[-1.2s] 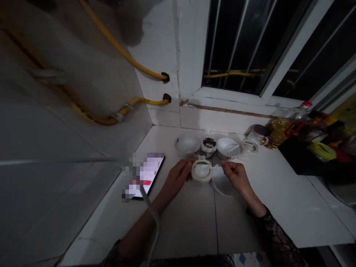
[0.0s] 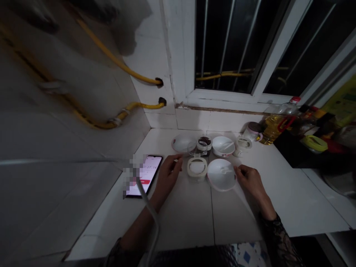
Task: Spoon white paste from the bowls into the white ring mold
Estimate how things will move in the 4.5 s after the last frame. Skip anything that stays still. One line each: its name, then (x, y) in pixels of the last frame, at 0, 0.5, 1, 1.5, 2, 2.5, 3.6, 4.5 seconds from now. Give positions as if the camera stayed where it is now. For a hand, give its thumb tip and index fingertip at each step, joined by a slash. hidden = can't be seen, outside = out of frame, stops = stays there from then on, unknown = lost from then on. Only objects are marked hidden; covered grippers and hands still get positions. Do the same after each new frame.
white bowl with red flower pattern: (221, 174) (222, 176) (233, 192) (231, 195) (230, 202) (229, 206) (229, 217) (225, 209)
small white plastic spoon: (227, 171) (228, 173) (239, 186) (242, 205) (231, 216) (247, 201) (233, 225) (223, 228)
left hand: (181, 160)/(183, 156) (213, 190)/(210, 177) (220, 196)/(214, 177) (216, 207)/(206, 171) (218, 218)/(208, 180) (218, 222)/(208, 183) (217, 232)/(206, 190) (216, 225)/(205, 188)
right hand: (234, 167)/(236, 178) (234, 168)/(233, 176) (253, 192)/(249, 198) (263, 223)/(257, 227) (238, 222)/(236, 231) (254, 214)/(256, 224) (248, 242)/(251, 254) (230, 239)/(235, 260)

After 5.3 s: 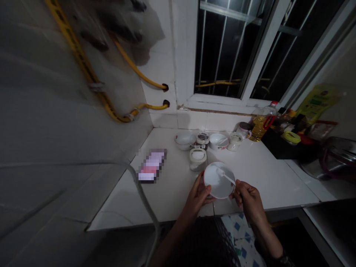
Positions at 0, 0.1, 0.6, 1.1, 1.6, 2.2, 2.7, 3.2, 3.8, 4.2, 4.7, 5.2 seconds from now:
white bowl with red flower pattern: (219, 181) (218, 181) (213, 182) (212, 180) (226, 175) (231, 173) stops
small white plastic spoon: (225, 176) (227, 168) (206, 150) (203, 152) (231, 179) (236, 176) stops
clear jar of cream-colored powder: (235, 142) (235, 142) (235, 142) (235, 142) (235, 142) (235, 142) (235, 142) (235, 142) (235, 142) (235, 142) (236, 140) (244, 144)
left hand: (210, 184)/(202, 171) (209, 183)/(201, 171) (203, 184)/(200, 173) (203, 182)/(200, 172) (220, 175)/(214, 169) (226, 169)/(221, 167) (203, 148)/(206, 143) (197, 146)/(206, 142) (197, 164)/(205, 156) (193, 155)/(195, 142) (174, 144)/(171, 136) (177, 146)/(175, 137)
right hand: (237, 180)/(238, 197) (238, 172)/(240, 190) (213, 152)/(218, 162) (210, 156)/(214, 161) (240, 173)/(250, 185) (243, 177)/(244, 189) (261, 182)/(255, 191) (264, 184)/(258, 190) (265, 185)/(258, 189) (260, 176)/(264, 173) (229, 144)/(243, 135) (237, 146)/(251, 137)

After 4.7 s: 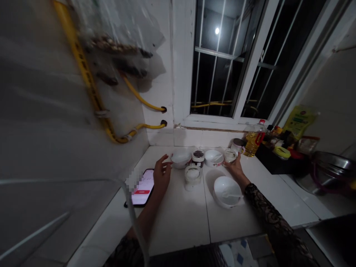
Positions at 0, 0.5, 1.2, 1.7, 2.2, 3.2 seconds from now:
clear jar of cream-colored powder: (230, 156) (238, 160) (255, 185) stops
white ceramic bowl with red markings: (214, 157) (214, 157) (214, 157) (214, 157) (221, 159) (235, 163)
left hand: (169, 164)/(167, 155) (173, 165)/(171, 156) (176, 167)/(175, 159) (176, 167)/(177, 162) (174, 165)/(175, 161) (187, 175)/(184, 161)
right hand: (223, 160)/(237, 151) (232, 162)/(244, 153) (252, 192)/(265, 174) (228, 154)/(228, 154) unknown

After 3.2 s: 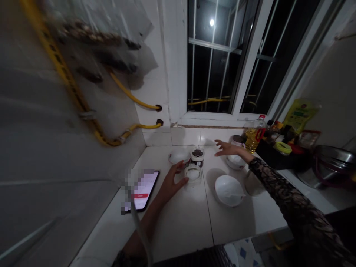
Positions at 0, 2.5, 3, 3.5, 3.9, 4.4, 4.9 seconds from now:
small clear jar of white powder: (193, 177) (191, 177) (193, 176) (189, 167) (190, 159) stops
white ceramic bowl with red markings: (236, 162) (236, 162) (236, 162) (236, 162) (238, 160) (241, 160) (270, 171)
white ceramic bowl: (179, 157) (194, 155) (205, 159) stops
left hand: (187, 177)/(184, 161) (194, 187)/(189, 161) (193, 185)/(188, 160) (187, 172)/(180, 151) (189, 164)/(182, 145) (190, 159)/(179, 145) (222, 190)/(220, 179)
right hand: (217, 155)/(215, 142) (196, 153)/(196, 151) unknown

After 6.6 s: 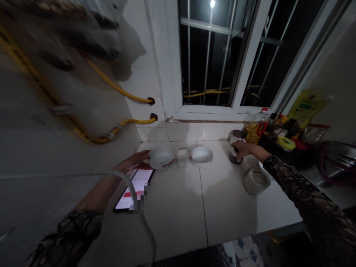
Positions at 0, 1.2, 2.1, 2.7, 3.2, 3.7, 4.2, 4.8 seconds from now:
small clear jar of white powder: (182, 156) (182, 156) (196, 152) (200, 152) stops
white bowl with red flower pattern: (162, 158) (168, 158) (182, 156) stops
clear jar of cream-colored powder: (256, 181) (256, 181) (256, 181) (256, 181) (256, 181) (260, 186) (235, 193) (204, 197)
white ceramic bowl: (201, 155) (218, 155) stops
left hand: (154, 159)/(156, 151) (162, 159)/(166, 152) (175, 158)/(178, 152) (178, 149)/(178, 154) (176, 162)/(178, 152) (195, 183)/(195, 170) (198, 189)/(204, 181) (194, 189)/(203, 179)
right hand: (239, 159)/(231, 147) (226, 152)/(224, 151) (202, 158)/(194, 145) (202, 156)/(201, 138) (285, 166)/(289, 154) (250, 187)/(270, 171) (227, 192)/(247, 172) (202, 198)/(222, 173)

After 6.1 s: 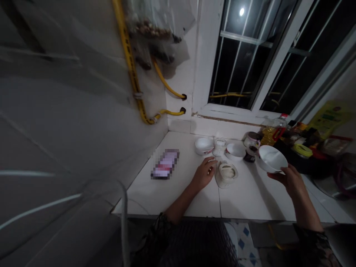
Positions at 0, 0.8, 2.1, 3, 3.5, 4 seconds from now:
clear jar of cream-colored powder: (226, 174) (226, 174) (226, 174) (226, 163) (223, 158) (222, 159)
white ceramic bowl with red markings: (272, 159) (202, 158) (199, 163) (201, 169) (218, 185) (229, 184)
small white plastic spoon: (270, 159) (270, 159) (222, 147) (233, 160) (236, 159) (246, 165)
left hand: (213, 169)/(218, 163) (192, 158)/(195, 155) (192, 162)/(191, 159) (195, 167)/(193, 165) (213, 175)/(213, 175) (224, 175)/(224, 178)
right hand: (279, 168)/(279, 163) (212, 160)/(211, 152) (225, 153)/(223, 157) (219, 170)/(234, 154) (230, 161)/(238, 151) (243, 166)/(241, 163)

